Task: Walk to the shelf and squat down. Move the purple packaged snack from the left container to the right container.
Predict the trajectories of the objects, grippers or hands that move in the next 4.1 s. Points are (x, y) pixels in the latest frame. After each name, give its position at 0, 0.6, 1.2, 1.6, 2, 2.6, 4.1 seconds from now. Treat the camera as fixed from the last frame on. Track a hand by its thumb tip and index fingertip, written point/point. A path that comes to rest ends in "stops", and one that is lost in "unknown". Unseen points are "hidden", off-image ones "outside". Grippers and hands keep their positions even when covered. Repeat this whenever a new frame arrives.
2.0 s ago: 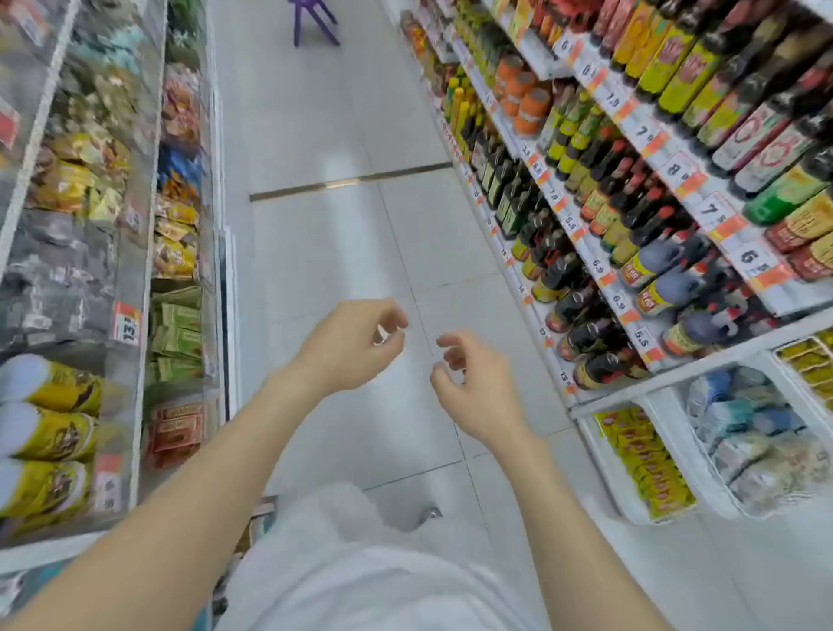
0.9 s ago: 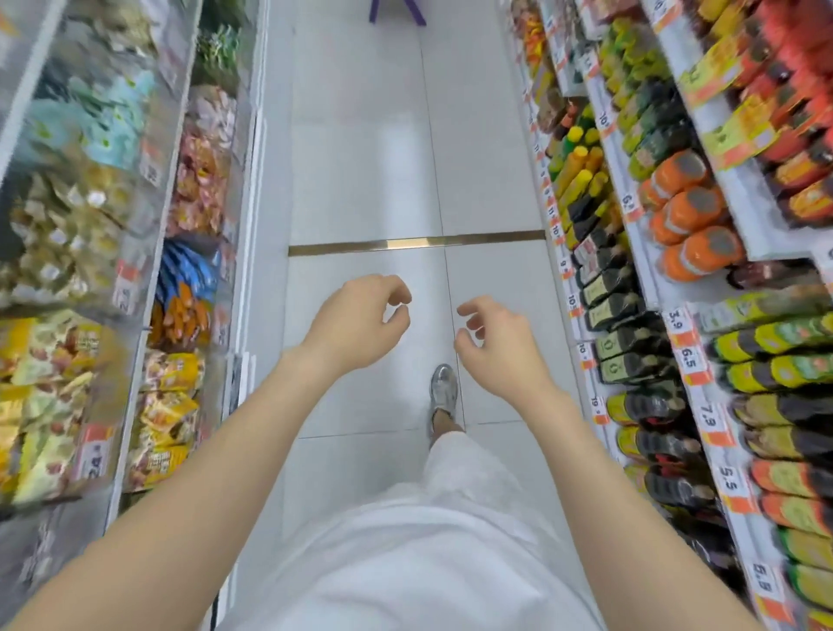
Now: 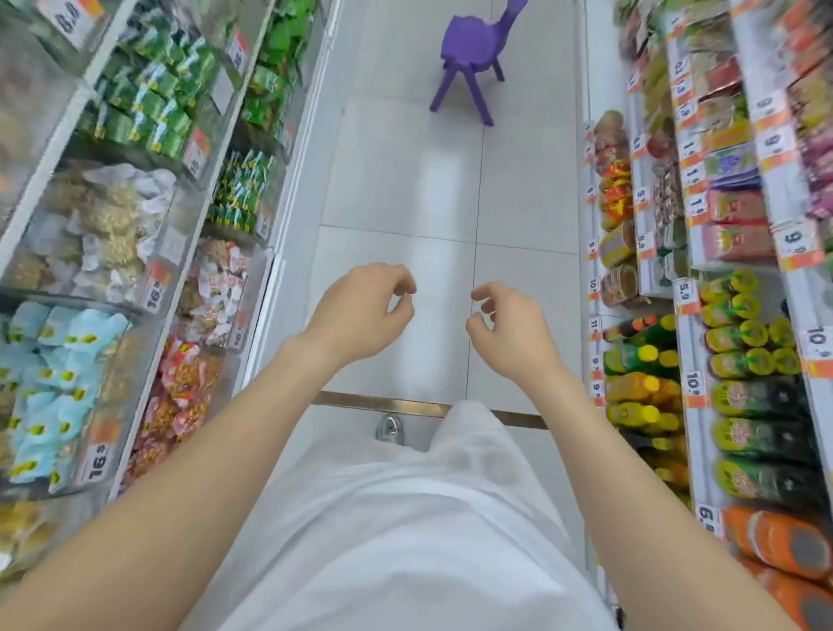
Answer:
left hand: (404, 297)/(411, 293) (430, 13)/(430, 20) outside outside outside outside outside
right hand: (478, 315)/(476, 298) (481, 36)/(474, 35) outside outside outside outside outside

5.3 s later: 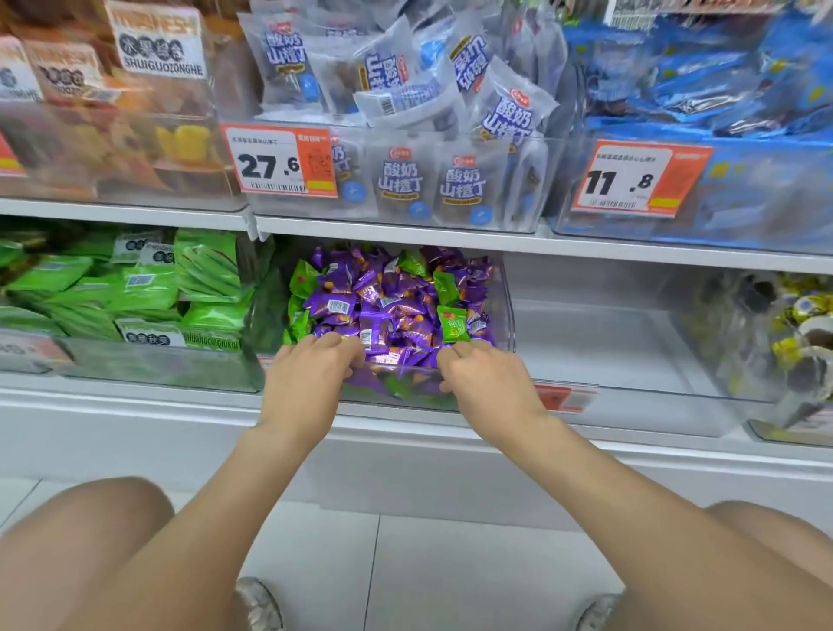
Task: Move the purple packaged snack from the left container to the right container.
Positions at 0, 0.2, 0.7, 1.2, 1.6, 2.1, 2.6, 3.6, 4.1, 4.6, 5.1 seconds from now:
clear bin of purple and green snacks: (388, 325) (385, 324) (381, 351) (381, 344) stops
clear plastic bin with red label: (618, 351) (618, 351) (618, 351) (624, 348) (625, 349) (630, 372) stops
purple snack packet: hidden hidden hidden hidden hidden hidden hidden hidden (429, 329) (505, 289) (579, 322)
purple snack packet: hidden hidden hidden hidden hidden hidden hidden hidden (397, 334) (448, 311) (517, 309)
left hand: (333, 378)/(352, 369) (324, 370)/(346, 358) (327, 404)/(352, 391) (506, 412)/(505, 383) (509, 411)/(517, 376) (504, 427)/(517, 388) (499, 397)/(466, 329) (422, 377)/(402, 327) (404, 348)/(401, 311) (451, 315)/(452, 298) (513, 317)/(516, 306)
right hand: (472, 409)/(459, 383) (466, 395)/(460, 377) (474, 432)/(463, 424) (627, 392)/(585, 383) (651, 400)/(593, 373) (659, 446)/(600, 421) (503, 349)/(511, 321) (438, 352)/(433, 329) (433, 345)/(422, 320) (509, 289)/(494, 276) (565, 329)/(567, 302)

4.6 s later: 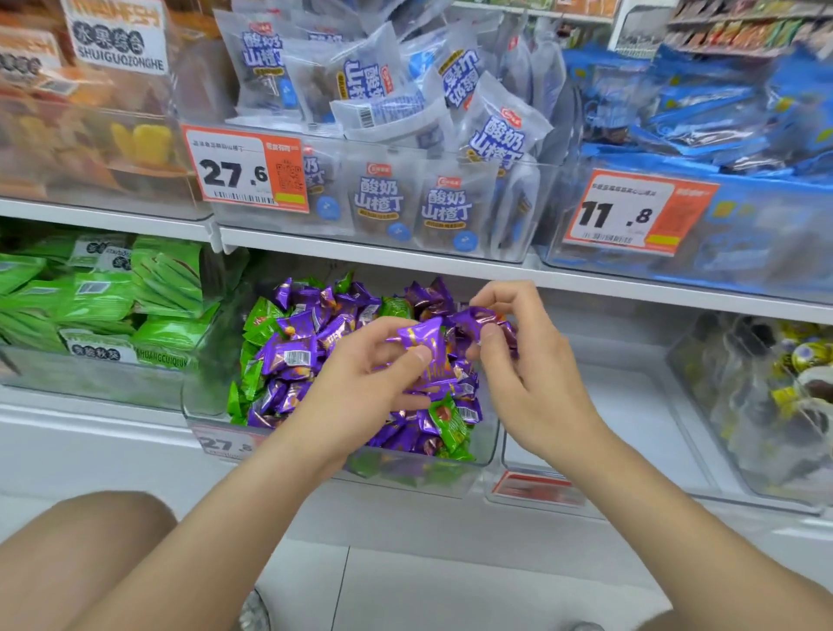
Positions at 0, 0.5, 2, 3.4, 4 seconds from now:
purple snack packet: (484, 325) (559, 361) (504, 354) (509, 347) (509, 347)
purple snack packet: (423, 342) (503, 343) (486, 335) (509, 351) (507, 354)
left hand: (426, 347)/(429, 328) (494, 351)/(498, 340) (487, 340)/(492, 321) (522, 387)/(494, 354) (486, 359)/(468, 351)
right hand: (490, 323)/(474, 309) (551, 366)/(554, 337) (512, 344)/(520, 335) (502, 358)/(514, 341) (515, 353)/(513, 348)

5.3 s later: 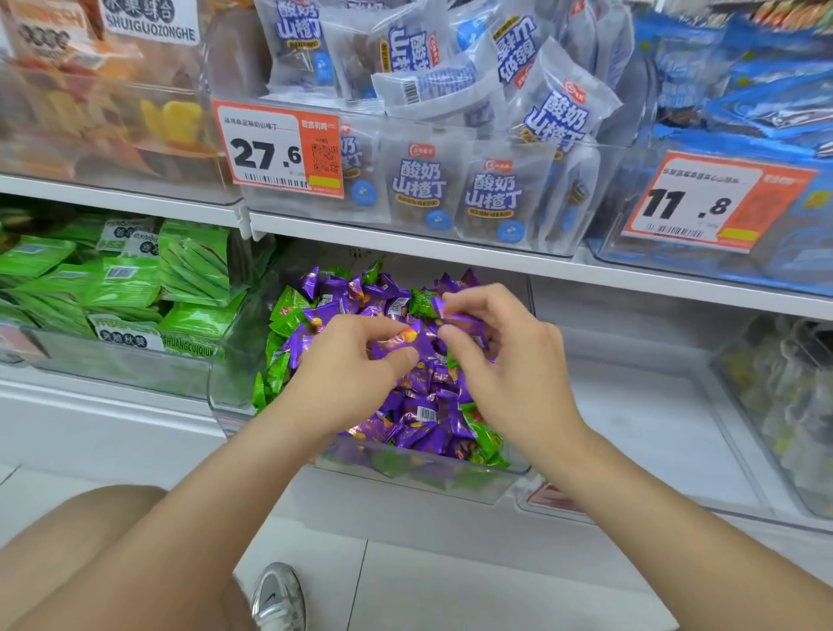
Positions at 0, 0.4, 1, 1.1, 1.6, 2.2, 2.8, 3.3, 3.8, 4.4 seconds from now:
purple snack packet: (458, 319) (496, 341) (609, 343) (618, 355) (548, 359) (551, 354) (546, 350) (555, 362) stops
purple snack packet: (394, 341) (463, 335) (583, 333) (599, 348) (545, 367) (548, 362) (545, 361) (554, 374) stops
left hand: (415, 346)/(415, 332) (445, 359)/(457, 334) (544, 372)/(524, 332) (542, 362)/(526, 336) (563, 366)/(540, 348) (558, 366)/(536, 346) (558, 365)/(537, 347) (498, 343)/(506, 347) (380, 424)/(389, 401) (394, 390)/(388, 390)
right hand: (447, 328)/(448, 305) (478, 355)/(478, 305) (573, 352)/(573, 317) (586, 363)/(589, 331) (530, 380)/(539, 356) (539, 373)/(539, 358) (536, 372)/(535, 369) (552, 345)/(554, 349) (457, 455)/(413, 434) (456, 357)/(450, 336)

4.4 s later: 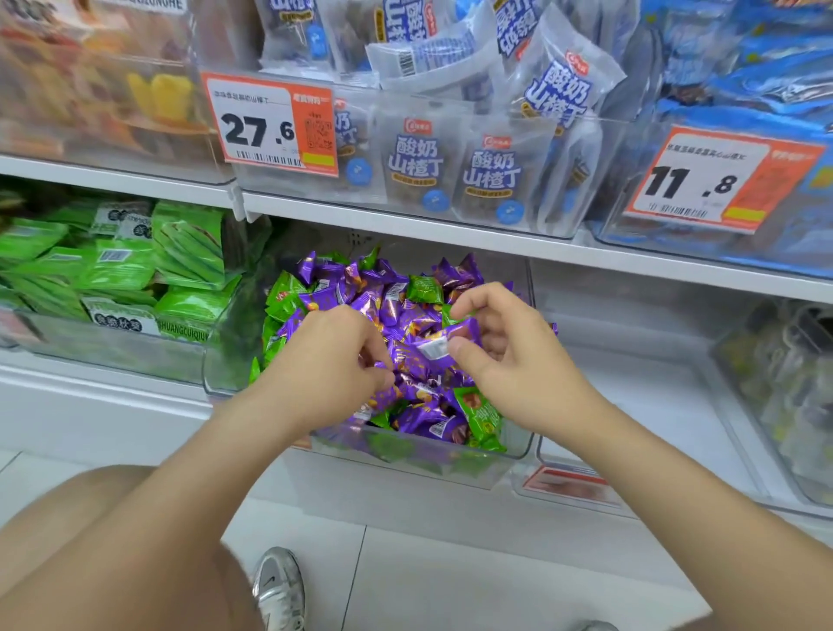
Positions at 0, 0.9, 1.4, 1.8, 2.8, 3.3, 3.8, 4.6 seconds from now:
purple snack packet: (449, 341) (554, 351) (587, 365) (543, 371) (572, 375) stops
purple snack packet: (381, 364) (500, 354) (510, 340) (514, 343) (592, 366) (546, 381) (546, 379) hidden
left hand: (390, 374)/(384, 374) (546, 356)/(546, 342) (517, 348)/(531, 313) (517, 347)/(526, 326) (563, 393)/(533, 352) (567, 401)/(539, 357) (563, 400)/(537, 362) (416, 360)/(390, 336)
right hand: (453, 341)/(447, 319) (556, 324)/(548, 340) (570, 372)/(593, 364) (547, 385)/(552, 373) (590, 346)/(588, 360) (541, 400)/(553, 383) (534, 383)/(565, 354) (500, 342)/(487, 343)

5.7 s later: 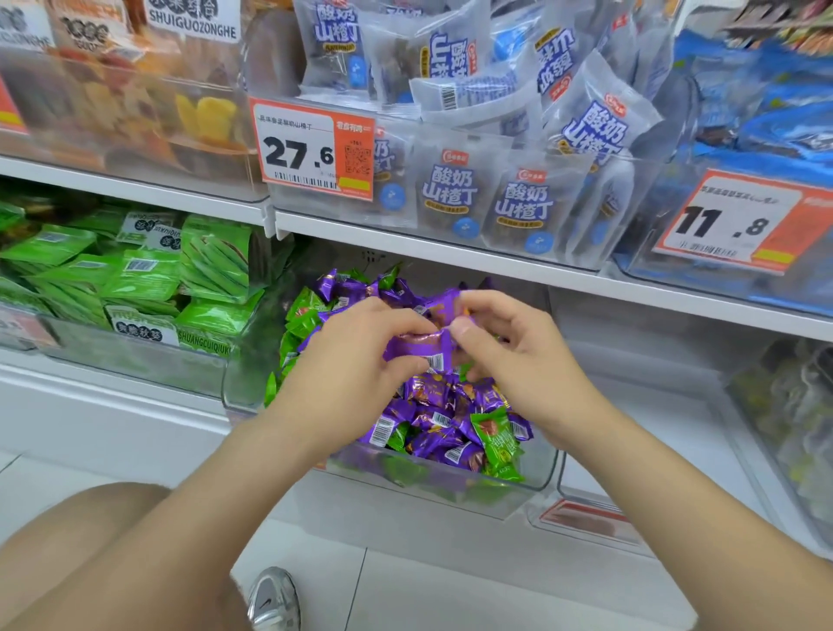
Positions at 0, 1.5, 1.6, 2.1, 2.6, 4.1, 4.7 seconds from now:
purple snack packet: (445, 310) (563, 424) (560, 425) (579, 434) (579, 434) hidden hidden
purple snack packet: (419, 350) (553, 377) (552, 378) (557, 376) (610, 390) hidden hidden
left hand: (427, 362)/(436, 333) (557, 379)/(546, 350) (557, 379)/(545, 351) (561, 383)/(547, 352) (571, 409)/(562, 376) (395, 380)/(407, 346) (379, 374)/(395, 353)
right hand: (456, 324)/(445, 310) (567, 434)/(570, 425) (570, 433)/(579, 424) (595, 377)/(607, 408) (610, 394)/(611, 386) (526, 393)/(503, 382) (431, 392)/(441, 378)

